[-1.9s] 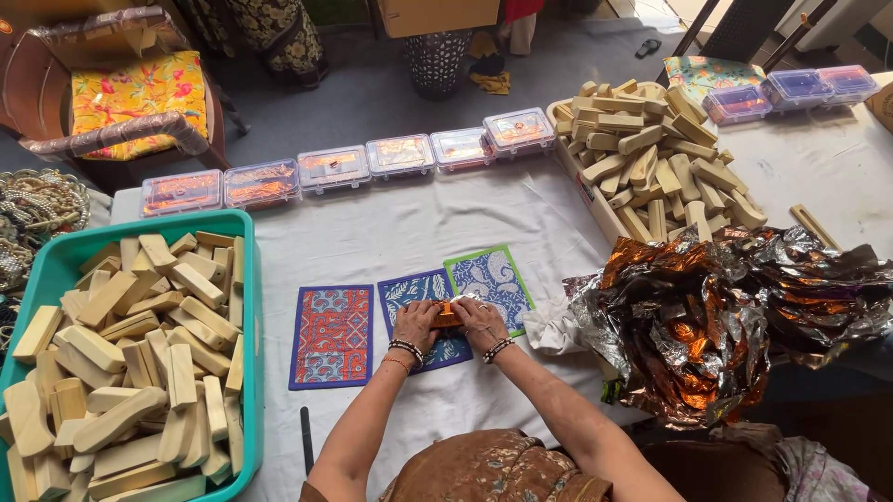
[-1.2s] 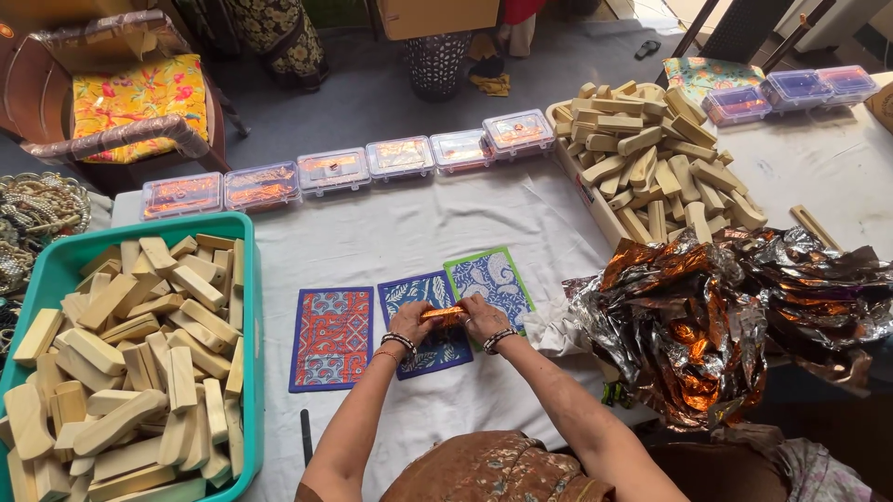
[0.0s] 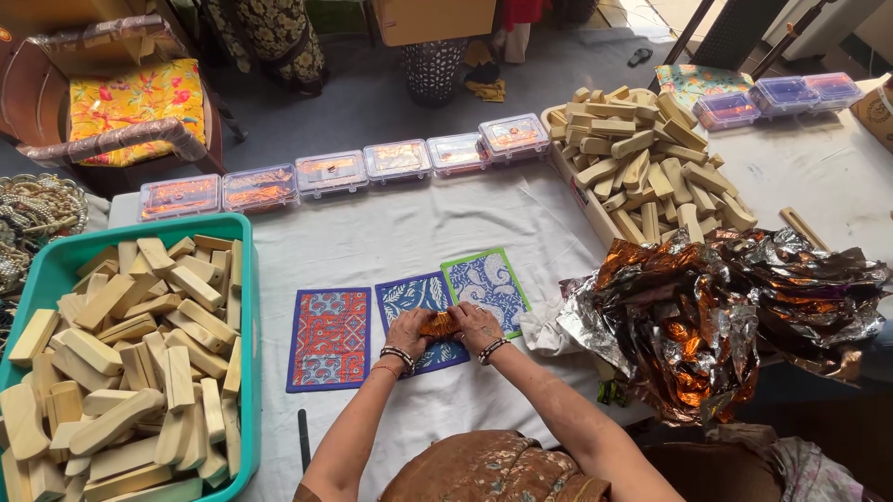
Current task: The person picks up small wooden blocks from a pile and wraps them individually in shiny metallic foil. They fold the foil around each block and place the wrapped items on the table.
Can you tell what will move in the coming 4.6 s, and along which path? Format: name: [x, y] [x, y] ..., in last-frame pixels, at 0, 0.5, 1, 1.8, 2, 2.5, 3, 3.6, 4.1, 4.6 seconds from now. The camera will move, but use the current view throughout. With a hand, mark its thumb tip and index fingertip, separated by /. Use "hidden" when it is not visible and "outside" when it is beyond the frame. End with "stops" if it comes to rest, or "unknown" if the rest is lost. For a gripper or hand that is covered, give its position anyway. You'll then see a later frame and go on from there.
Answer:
copper and silver foil sheet: [442, 325] [444, 340] [438, 343] [445, 295] [443, 289] [434, 286] [422, 276] [436, 280] [437, 260] [446, 254]
left hand: [429, 338]/[433, 313] [431, 346]/[438, 328] [430, 350]/[435, 330] [435, 298]/[444, 281] [436, 285]/[445, 271] [431, 280]/[436, 267] [446, 284]/[437, 259] [421, 274]/[434, 267] [413, 277]/[422, 275] [403, 267]/[415, 263]
right hand: [457, 338]/[449, 309] [459, 344]/[456, 325] [457, 366]/[448, 329] [464, 304]/[443, 303] [463, 295]/[446, 303] [451, 301]/[446, 287] [448, 307]/[450, 285] [471, 276]/[468, 274] [477, 262]/[476, 258] [497, 260]/[526, 239]

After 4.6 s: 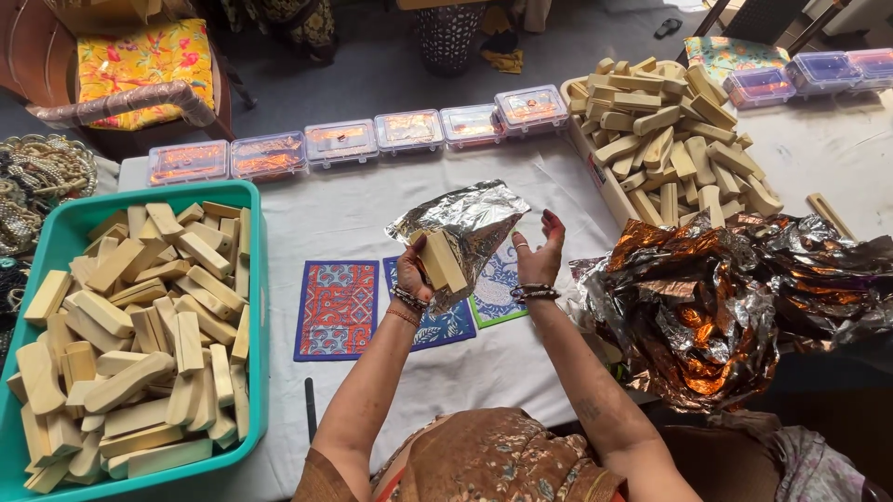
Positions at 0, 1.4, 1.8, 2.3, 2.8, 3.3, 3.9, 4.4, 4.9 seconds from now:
copper and silver foil sheet: [463, 226] [435, 222] [437, 223] [445, 218] [427, 241] [456, 262] [398, 283] [421, 278] [428, 282]
pair of pale wooden blocks: [441, 261] [449, 262] [449, 266] [441, 253] [454, 268] [494, 263] [460, 300] [465, 293] [475, 301]
left hand: [420, 238]/[432, 234] [421, 236]/[451, 225] [430, 244]/[448, 236] [443, 240]/[450, 230] [426, 244]/[453, 240] [445, 259]/[468, 252] [389, 311]/[411, 311] [438, 302]/[434, 307] [436, 324]/[405, 301]
right hand: [516, 234]/[547, 214] [460, 265]/[467, 240] [463, 252]/[458, 242] [451, 259]/[451, 244] [456, 265]/[454, 252] [496, 257]/[496, 244] [459, 307]/[466, 286] [473, 285]/[462, 276] [474, 295]/[472, 286]

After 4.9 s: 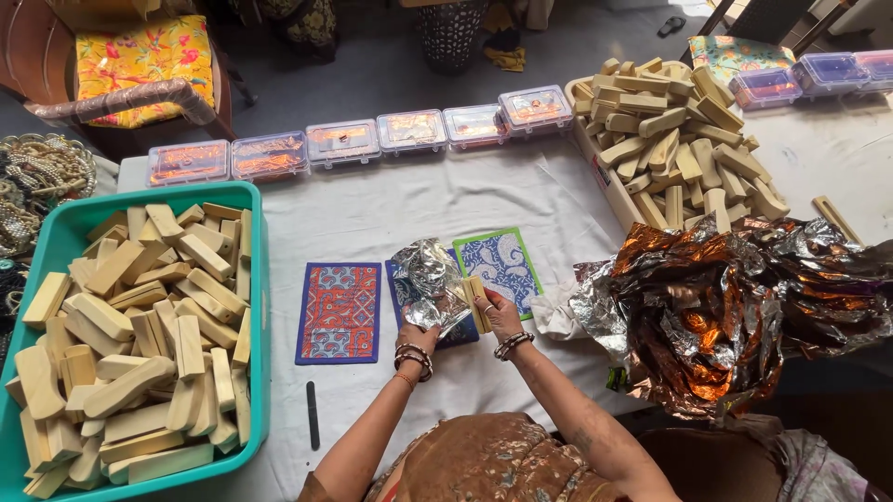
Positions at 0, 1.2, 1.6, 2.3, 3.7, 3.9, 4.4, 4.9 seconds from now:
copper and silver foil sheet: [430, 284] [465, 275] [464, 274] [471, 261] [472, 253] [473, 255] [477, 261] [468, 267]
pair of pale wooden blocks: [477, 304] [512, 300] [513, 298] [494, 259] hidden hidden hidden [476, 266]
left hand: [438, 327]/[406, 304] [494, 325]/[484, 297] [482, 309]/[487, 290] [507, 311]/[503, 291] [502, 291]/[472, 277] [494, 296]/[478, 297] [488, 291]/[465, 280] [458, 297]/[448, 303]
right hand: [476, 298]/[474, 289] [512, 292]/[510, 289] [514, 288]/[508, 288] [499, 267]/[497, 247] [477, 278]/[472, 258] [483, 279]/[474, 258] [476, 275]/[469, 267] [475, 265]/[472, 257]

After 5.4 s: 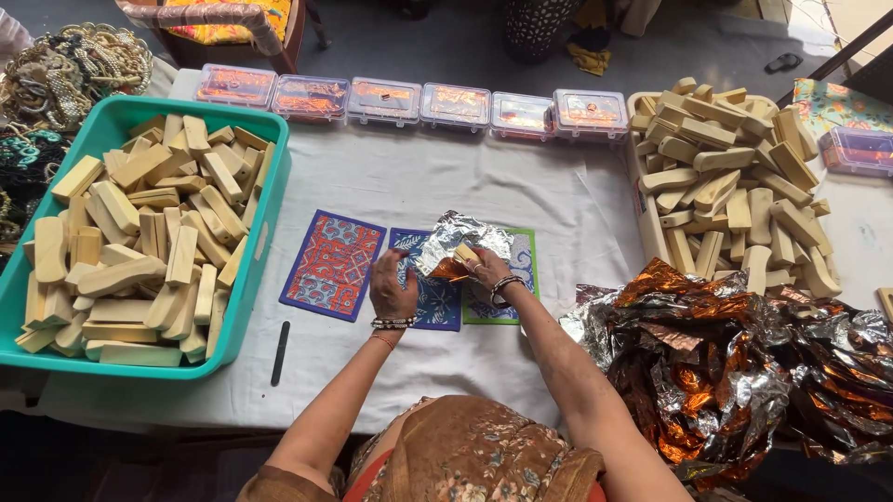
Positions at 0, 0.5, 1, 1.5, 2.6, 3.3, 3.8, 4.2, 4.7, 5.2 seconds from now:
pair of pale wooden blocks: [467, 257] [466, 255] [465, 257] hidden [440, 289] [442, 290] [443, 291] hidden hidden hidden
left hand: [402, 267]/[389, 251] [466, 290]/[446, 269] [463, 280]/[453, 276] [487, 323]/[492, 323] [441, 315]/[435, 266] [417, 304]/[432, 285] [429, 293]/[432, 282] [436, 274]/[434, 269] [447, 272]/[453, 265] [450, 275]/[457, 258]
right hand: [466, 260]/[470, 248] [465, 259]/[467, 250] [465, 258]/[467, 249] [462, 262]/[458, 251] [440, 303]/[442, 275] [446, 301]/[452, 281] [440, 326]/[451, 280] [465, 291]/[462, 273] [463, 274]/[467, 274] [480, 264]/[484, 262]

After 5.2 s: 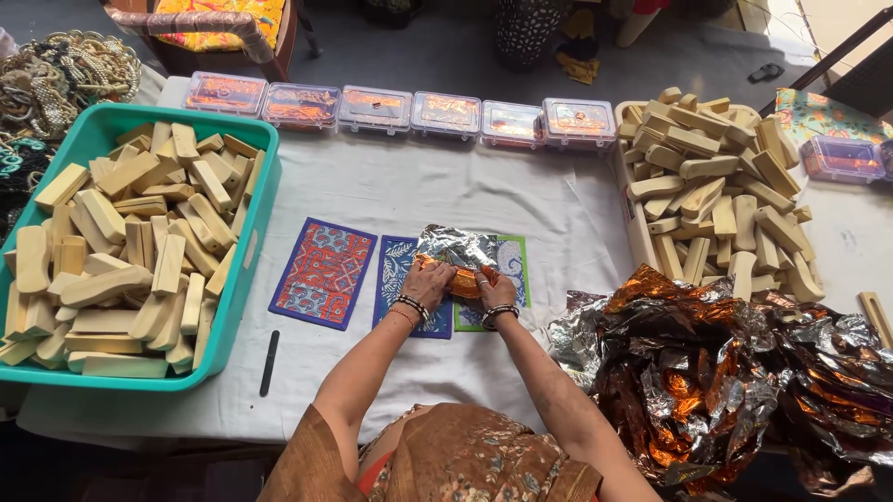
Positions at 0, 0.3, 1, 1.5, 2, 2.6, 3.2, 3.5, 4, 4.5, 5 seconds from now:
copper and silver foil sheet: [456, 261] [456, 263] [452, 259] [451, 280] [452, 280] [452, 276] [450, 292] [450, 294] [451, 296] [451, 288] [448, 285]
left hand: [447, 283]/[454, 267] [449, 297]/[451, 267] [439, 277]/[448, 266] [442, 298]/[447, 283] [440, 287]/[444, 272] [436, 292]/[445, 275] [431, 301]/[444, 285] [432, 299]/[445, 285] [441, 294]/[447, 284] [439, 291]/[443, 273] [441, 286]/[442, 272]
right hand: [477, 272]/[481, 270] [497, 283]/[495, 275] [468, 289]/[460, 268] [468, 298]/[457, 283] [466, 286]/[465, 275] [459, 294]/[463, 275] [468, 300]/[461, 289] [464, 294]/[460, 287] [457, 301]/[457, 288] [463, 286]/[460, 280] [458, 302]/[459, 271]

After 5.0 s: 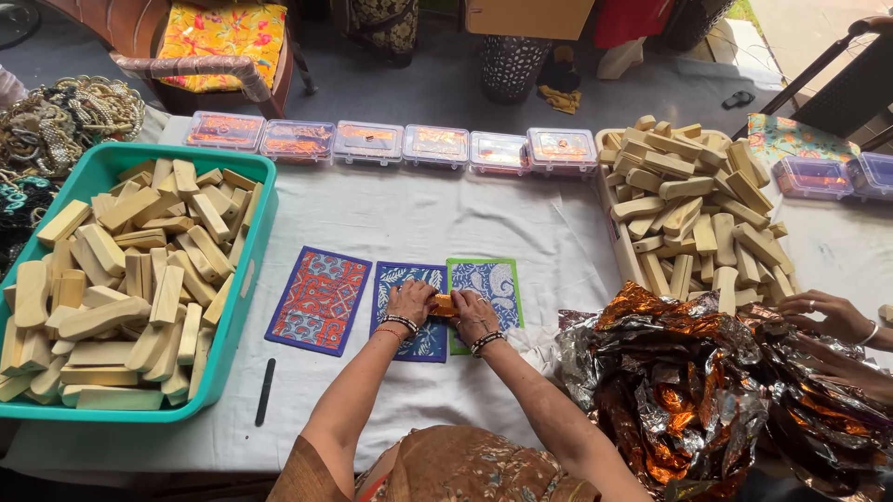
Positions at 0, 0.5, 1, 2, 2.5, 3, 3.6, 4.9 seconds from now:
copper and silver foil sheet: [442, 305] [448, 290] [445, 275] [569, 234] [606, 240] [614, 236] stops
left hand: [435, 306]/[436, 292] [439, 287]/[435, 274] [456, 282]/[455, 269] [430, 328]/[416, 292] [432, 321]/[420, 286] stops
right hand: [452, 321]/[452, 291] [463, 290]/[443, 293] [469, 284]/[468, 275] [575, 244]/[571, 247] [618, 249]/[607, 258] [624, 254]/[612, 263] [610, 245]/[633, 258] [555, 220]/[555, 216]

